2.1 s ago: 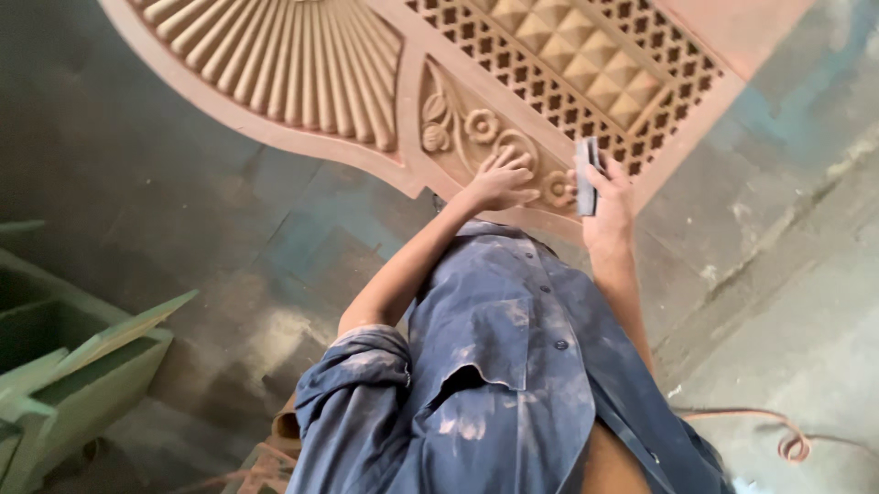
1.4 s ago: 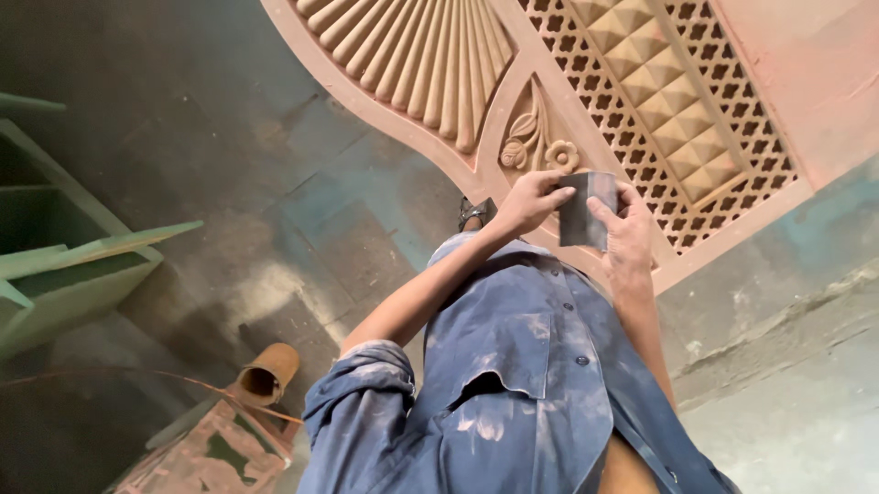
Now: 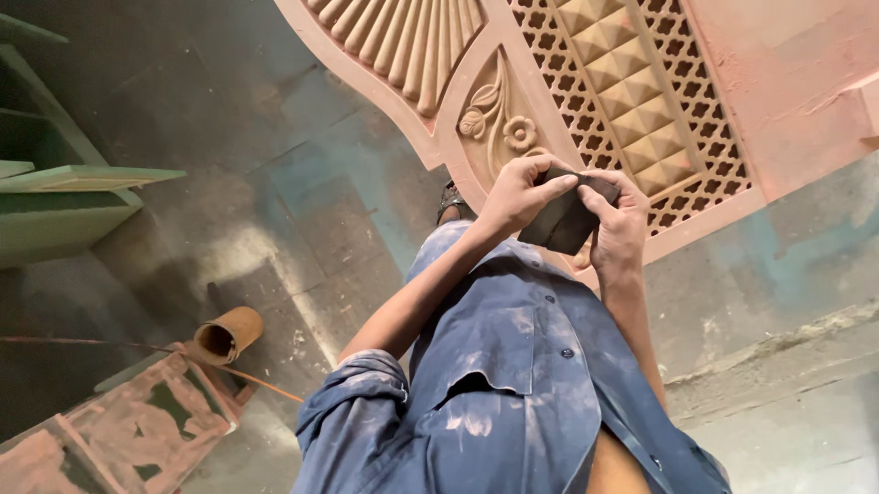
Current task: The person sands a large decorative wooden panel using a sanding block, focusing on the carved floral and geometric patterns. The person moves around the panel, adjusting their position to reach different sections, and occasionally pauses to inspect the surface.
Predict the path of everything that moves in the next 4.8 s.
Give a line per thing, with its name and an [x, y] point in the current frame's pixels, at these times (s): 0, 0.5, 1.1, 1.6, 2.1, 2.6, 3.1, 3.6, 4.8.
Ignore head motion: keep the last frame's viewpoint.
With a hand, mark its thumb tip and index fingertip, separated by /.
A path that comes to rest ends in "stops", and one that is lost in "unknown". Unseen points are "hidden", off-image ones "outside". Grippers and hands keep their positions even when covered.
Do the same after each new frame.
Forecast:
dark gray sandpaper piece: [566, 214] [598, 213] [597, 216] [600, 222] [584, 212] [553, 225] [577, 209] [655, 233] [656, 279]
left hand: [572, 181]/[571, 178] [592, 199]/[601, 180] [601, 214]/[604, 171] [600, 202]/[587, 209] [538, 202]/[528, 186] [513, 205]/[518, 172] [571, 225]/[580, 181] [631, 224]/[637, 215] [690, 248]/[688, 261]
right hand: [583, 189]/[586, 178] [605, 182]/[610, 171] [624, 203]/[617, 188] [617, 206]/[615, 191] [594, 197]/[583, 180] [562, 213]/[554, 204] [592, 202]/[590, 181] [685, 238]/[674, 225] [699, 264]/[708, 262]

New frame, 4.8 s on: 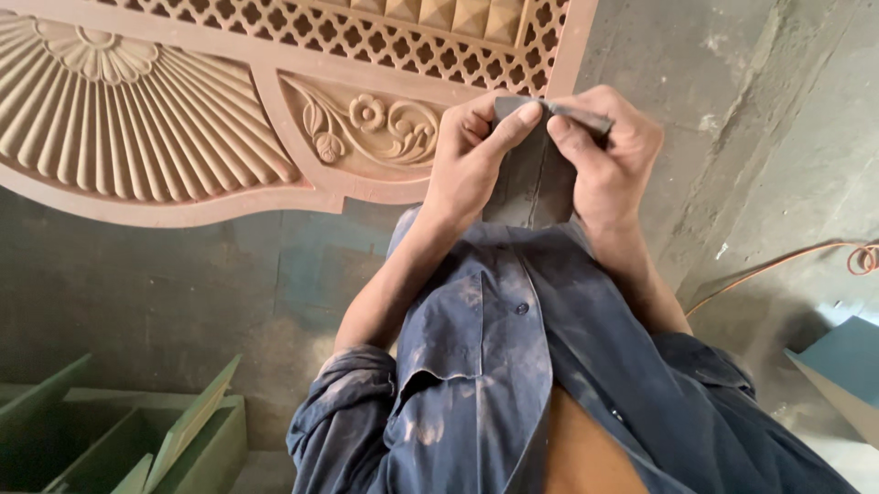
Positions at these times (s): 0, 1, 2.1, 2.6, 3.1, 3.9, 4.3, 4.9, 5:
dark gray sandpaper piece: [536, 162] [532, 157] [512, 126] [501, 85] [463, 64] [434, 24] [452, 101] [487, 74] [488, 75]
left hand: [532, 111]/[545, 119] [527, 108]/[533, 123] [501, 65]/[510, 85] [485, 52]/[482, 78] [456, 35]/[446, 74] [430, 54]/[420, 12] [439, 90]/[443, 70] [481, 86]/[467, 41] [476, 87]/[469, 49]
right hand: [554, 112]/[560, 103] [548, 125]/[553, 107] [522, 123]/[518, 106] [516, 88]/[515, 60] [508, 103]/[501, 70] outside [470, 62]/[460, 49] [511, 61]/[503, 17] [501, 59]/[498, 20]

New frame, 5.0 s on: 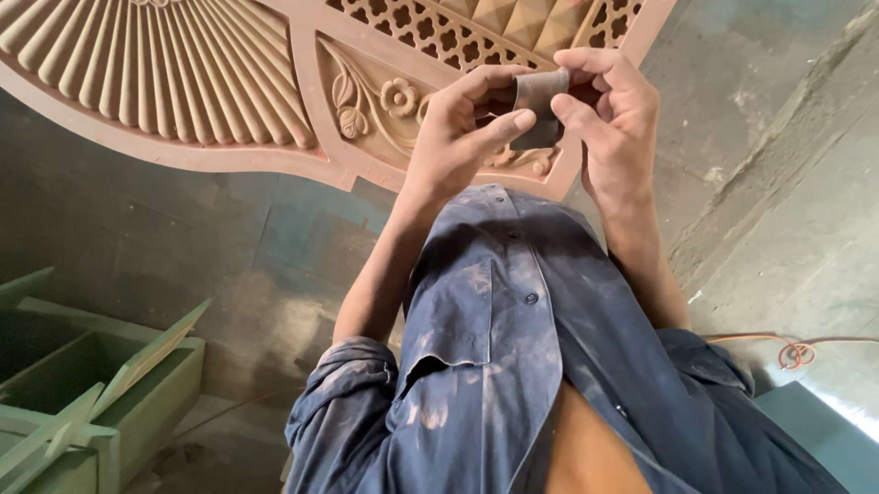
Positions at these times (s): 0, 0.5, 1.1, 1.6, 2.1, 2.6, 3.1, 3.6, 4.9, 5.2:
dark gray sandpaper piece: [538, 108] [534, 118] [536, 119] [535, 120] [539, 128] [534, 122] [541, 129] [525, 119] [484, 240] [480, 231]
left hand: [524, 118]/[525, 77] [517, 120]/[523, 89] [524, 117]/[530, 96] [523, 119]/[522, 98] [527, 126]/[525, 108] [521, 121]/[519, 107] [515, 134]/[522, 88] [514, 123]/[510, 119] [472, 238]/[474, 236] [471, 229]/[472, 223]
right hand: [556, 98]/[563, 58] [553, 105]/[553, 74] [556, 102]/[556, 74] [553, 111]/[555, 77] [555, 113]/[550, 90] [543, 125]/[544, 96] [569, 116]/[550, 115] [536, 126]/[538, 111] [480, 244]/[477, 228] [481, 238]/[485, 230]

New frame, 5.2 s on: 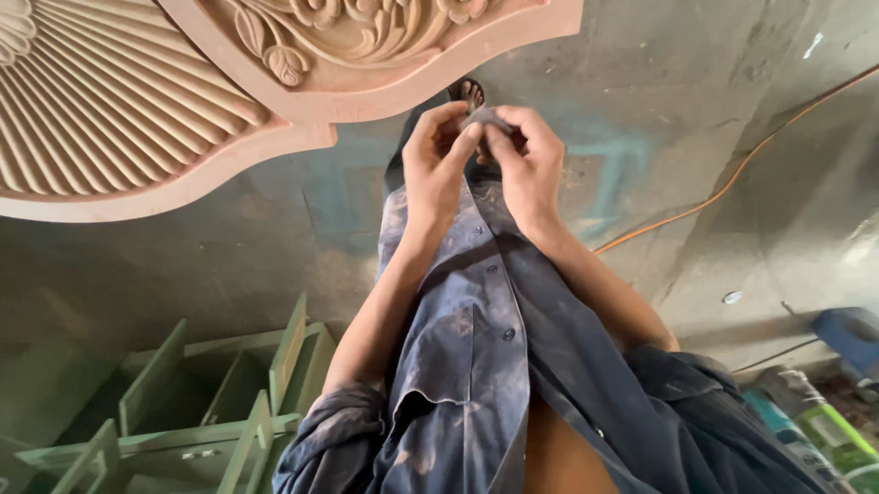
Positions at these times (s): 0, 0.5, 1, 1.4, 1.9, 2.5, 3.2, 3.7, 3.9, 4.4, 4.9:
dark gray sandpaper piece: [485, 121] [493, 44] outside outside outside outside hidden hidden hidden hidden hidden
left hand: [473, 124]/[472, 115] outside outside outside outside outside outside outside outside outside outside
right hand: [490, 129]/[490, 116] [563, 24]/[584, 12] outside outside outside outside outside outside outside outside [569, 6]/[581, 2]

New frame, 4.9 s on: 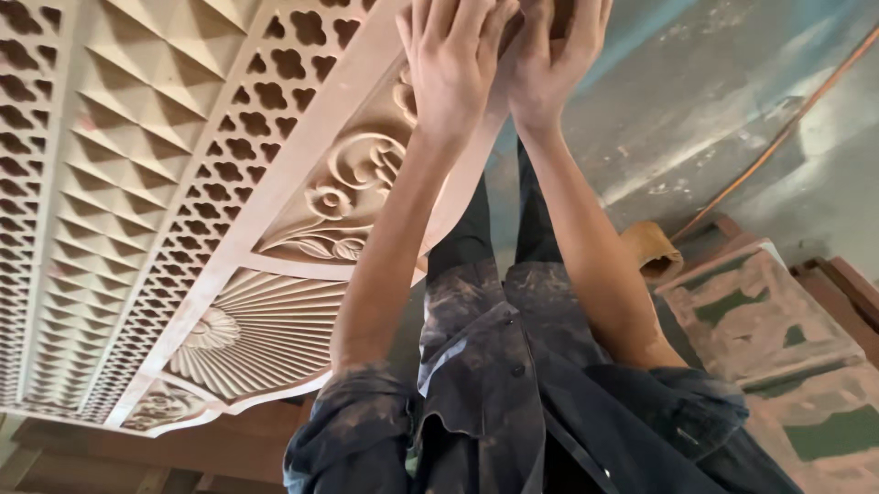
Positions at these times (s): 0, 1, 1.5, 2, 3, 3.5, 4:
dark gray sandpaper piece: hidden [509, 32] hidden hidden hidden hidden [482, 100]
left hand: [499, 17]/[492, 9] [483, 54]/[481, 12] [487, 71]/[485, 24] [506, 26]/outside [492, 31]/outside [466, 42]/[460, 4] [486, 111]/[481, 98]

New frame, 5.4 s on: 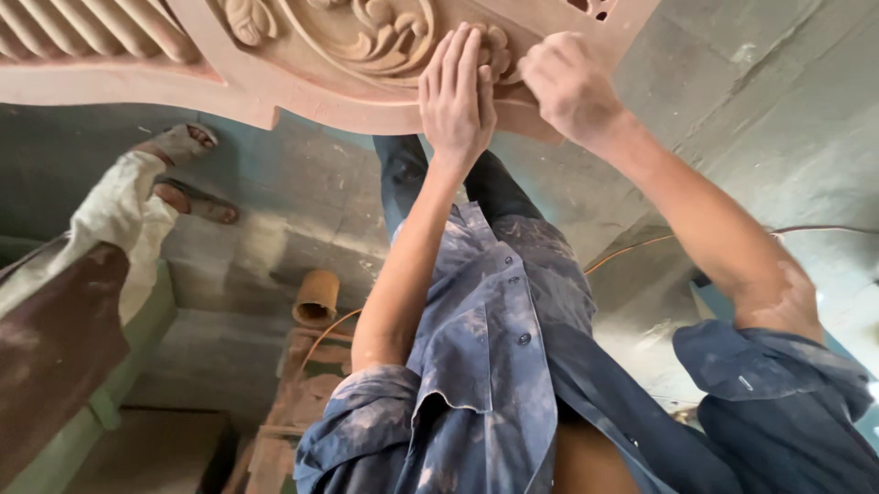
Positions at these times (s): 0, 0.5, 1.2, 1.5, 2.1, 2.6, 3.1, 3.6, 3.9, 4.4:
left hand: [479, 66]/[469, 32] [474, 71]/[458, 37] [473, 70]/[458, 36] [472, 71]/[457, 35] [447, 79]/[439, 50] [447, 74]/[436, 46] [448, 80]/[432, 52] [439, 86]/[410, 57] [442, 86]/[414, 60] [443, 89]/[416, 63]
right hand: [535, 78]/[528, 65] [522, 88]/[511, 75] [535, 85]/[524, 65] [525, 75]/[523, 56] [495, 60]/[489, 45] [485, 60]/[471, 46] [479, 64]/[472, 64] [456, 84]/[462, 78] [451, 90]/[449, 81] [473, 82]/[462, 76]

